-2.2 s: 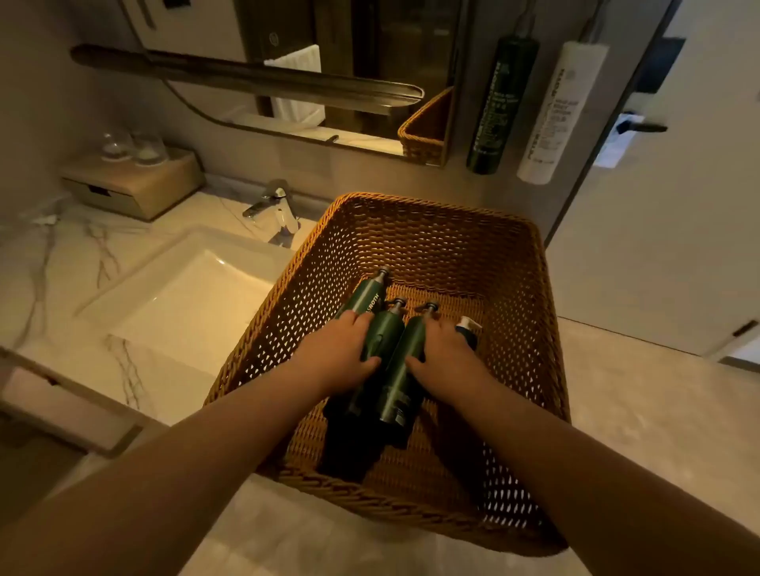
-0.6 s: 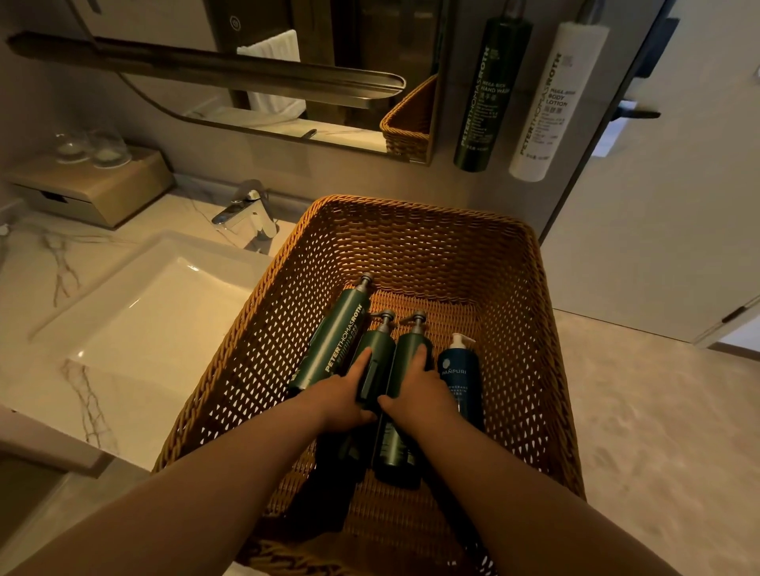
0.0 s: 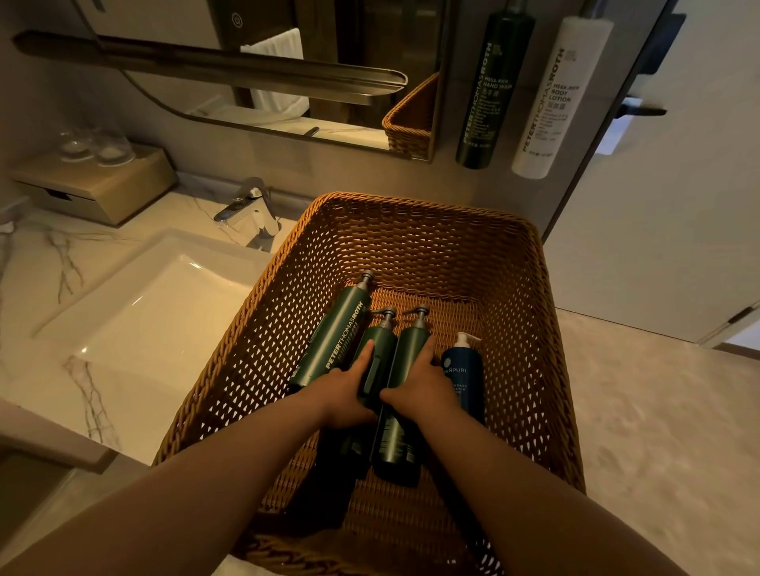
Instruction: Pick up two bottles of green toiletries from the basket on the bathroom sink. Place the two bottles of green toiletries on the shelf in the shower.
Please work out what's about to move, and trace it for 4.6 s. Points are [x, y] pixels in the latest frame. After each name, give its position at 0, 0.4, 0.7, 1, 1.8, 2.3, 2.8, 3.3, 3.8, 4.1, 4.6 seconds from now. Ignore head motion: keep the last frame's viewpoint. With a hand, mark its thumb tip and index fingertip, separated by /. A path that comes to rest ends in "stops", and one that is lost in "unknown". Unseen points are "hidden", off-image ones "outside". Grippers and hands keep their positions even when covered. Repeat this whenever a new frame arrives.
green pump bottle: [368, 380] [375, 357] [376, 325] [382, 310] [148, 570] hidden hidden hidden hidden hidden hidden
green pump bottle: [403, 390] [409, 369] [423, 333] [455, 324] [310, 507] outside hidden hidden hidden hidden hidden
left hand: [377, 416]/[372, 334] [382, 390]/[365, 306] [389, 355]/[361, 263] [402, 349]/[352, 225] outside/[42, 401] unknown
right hand: [380, 391]/[436, 329] [381, 374]/[442, 309] [395, 335]/[461, 261] [422, 325]/[492, 222] [287, 510]/[357, 325] outside unknown

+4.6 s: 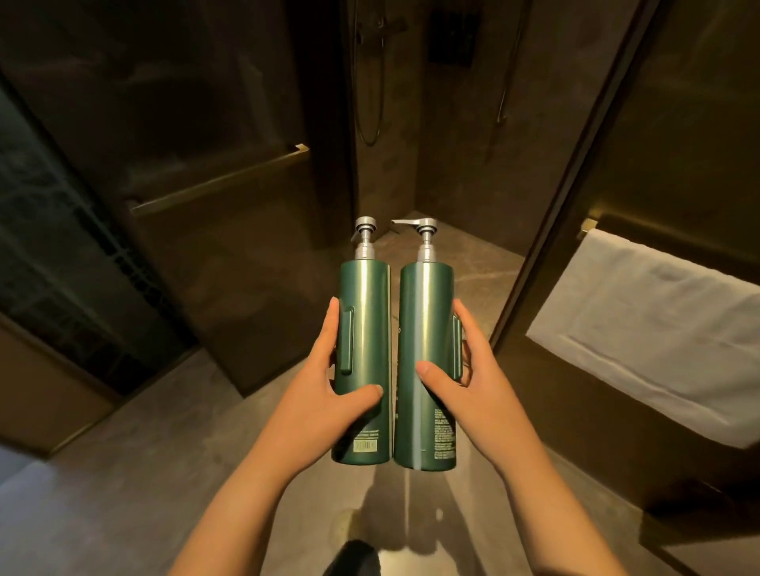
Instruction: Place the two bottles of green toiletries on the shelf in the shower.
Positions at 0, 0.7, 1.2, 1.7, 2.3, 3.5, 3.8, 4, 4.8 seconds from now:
green pump bottle: [363, 354] [348, 183] [411, 123] [429, 100] [409, 69] [429, 22] [408, 9] outside outside
green pump bottle: [426, 357] [391, 188] [456, 124] [465, 100] [433, 65] [440, 27] [419, 14] outside outside
left hand: [379, 386]/[333, 297] [360, 215]/[336, 160] [418, 152]/[389, 106] [433, 131]/[407, 84] [414, 95]/[392, 56] [434, 41]/[412, 14] [413, 31]/outside [400, 11]/outside outside
right hand: [416, 361]/[454, 294] [390, 204]/[421, 169] [451, 139]/[473, 105] [459, 118]/[478, 86] [429, 79]/[447, 54] [437, 35]/[442, 13] [416, 21]/outside [401, 5]/outside outside

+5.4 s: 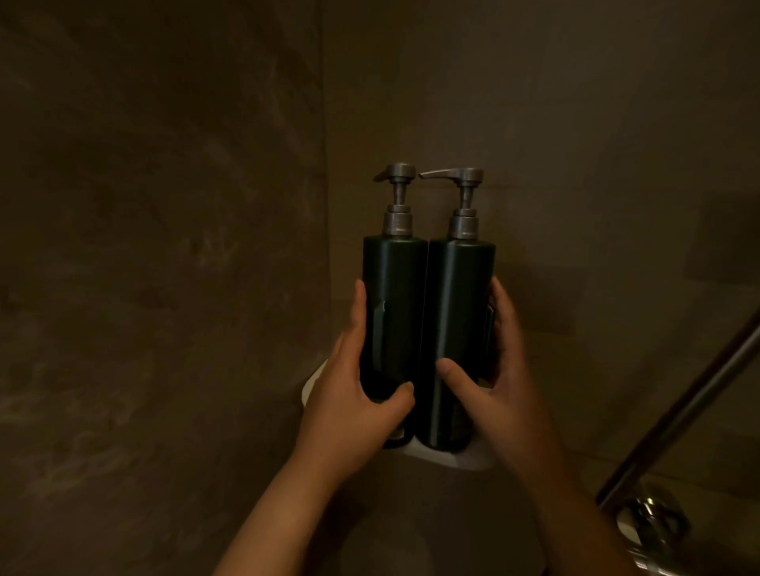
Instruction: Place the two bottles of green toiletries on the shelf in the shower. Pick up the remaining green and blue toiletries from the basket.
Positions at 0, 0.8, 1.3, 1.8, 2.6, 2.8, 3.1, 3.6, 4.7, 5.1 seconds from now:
green pump bottle: [394, 329] [376, 318] [361, 310] [343, 297] [337, 293] [337, 293] [337, 293] [337, 293] hidden hidden
green pump bottle: [456, 333] [436, 325] [421, 312] [396, 300] [386, 294] [386, 294] [386, 294] [386, 294] hidden hidden
left hand: [424, 382]/[356, 281] [394, 389]/[362, 314] [382, 381]/[373, 323] [360, 358]/[352, 309] [345, 373]/[332, 327] [344, 422]/[328, 381] [307, 549]/[291, 487] unknown
right hand: [438, 358]/[497, 278] [429, 403]/[483, 319] [427, 406]/[435, 333] [406, 394]/[404, 325] [407, 395]/[401, 342] [395, 441]/[387, 388] [364, 538]/[359, 458] outside unknown

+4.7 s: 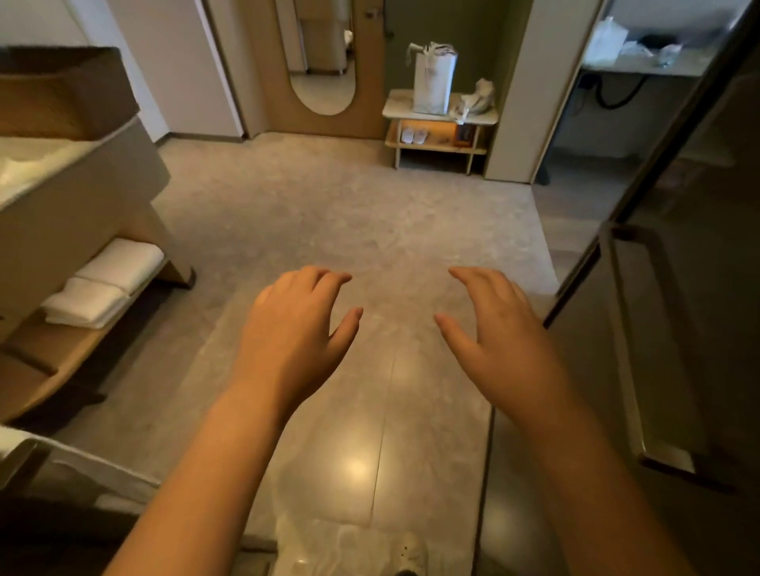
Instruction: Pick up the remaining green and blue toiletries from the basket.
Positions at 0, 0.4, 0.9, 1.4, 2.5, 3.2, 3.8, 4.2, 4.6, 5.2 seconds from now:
left hand: [360, 306]/[347, 273] [307, 257]/[290, 237] [250, 174]/[234, 157] [225, 113]/[211, 100] [205, 66]/[190, 60] [118, 46]/[103, 39] [83, 45]/[64, 41] [55, 49]/[33, 43] [18, 60]/outside [38, 104]/[11, 100]
right hand: [436, 311]/[446, 264] [396, 248]/[396, 217] [313, 167]/[318, 144] [268, 113]/[272, 93] [236, 67]/[232, 57] [148, 44]/[140, 31] [102, 36]/[90, 26] [75, 43]/[59, 34] [37, 49]/[23, 41] [53, 89]/[45, 84]

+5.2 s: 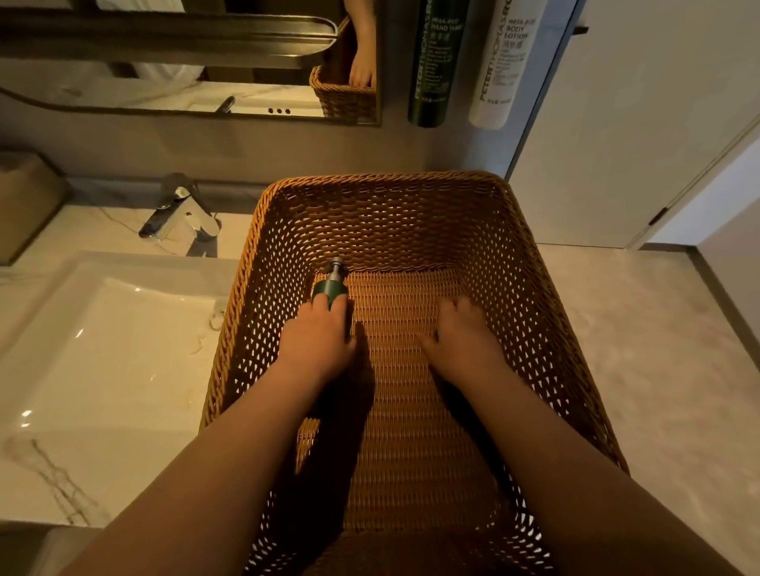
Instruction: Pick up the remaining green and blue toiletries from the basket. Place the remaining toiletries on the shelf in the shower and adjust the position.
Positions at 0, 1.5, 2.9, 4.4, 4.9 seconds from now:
green body cleanser pump bottle: [327, 321] [374, 357] outside hidden hidden
blue pump bottle: hidden [425, 372] [569, 559] hidden hidden
left hand: [357, 331]/[341, 287] [378, 398]/[368, 318] outside/[404, 413] unknown
right hand: [416, 332]/[436, 295] [406, 380]/[426, 322] [500, 540]/[536, 398] unknown

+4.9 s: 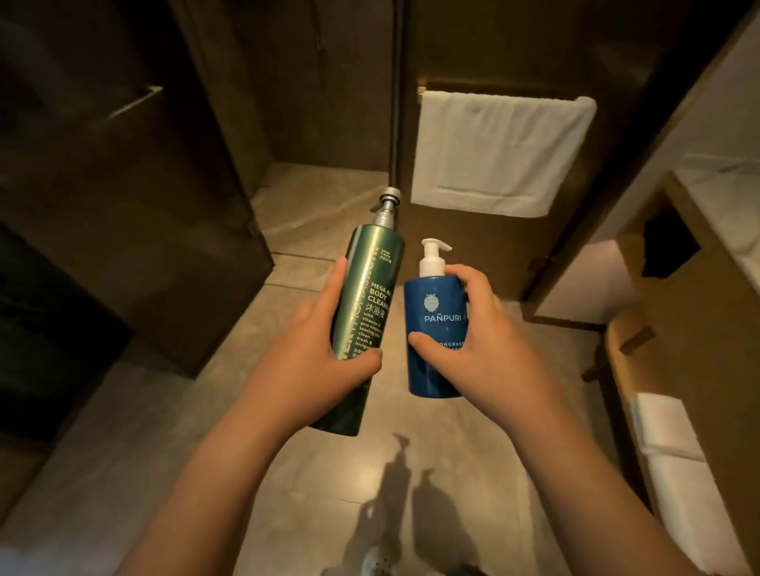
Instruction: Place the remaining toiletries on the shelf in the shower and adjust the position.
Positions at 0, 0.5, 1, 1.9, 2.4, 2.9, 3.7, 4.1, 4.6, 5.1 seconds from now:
green body cleanser pump bottle: [361, 323] [246, 271] [301, 128] [237, 83] [219, 43] [233, 8] outside outside outside outside
blue pump bottle: [436, 330] [307, 262] [350, 129] [278, 81] [251, 45] [258, 14] outside outside outside outside
left hand: [385, 354]/[345, 245] [274, 291]/[212, 210] [320, 147]/[272, 79] [253, 95]/[212, 51] [233, 55]/[201, 13] [244, 18]/outside outside outside outside outside
right hand: [409, 337]/[442, 268] [289, 273]/[299, 211] [335, 136]/[344, 92] [267, 86]/[272, 55] [241, 48]/[249, 22] [251, 17]/outside outside outside outside outside

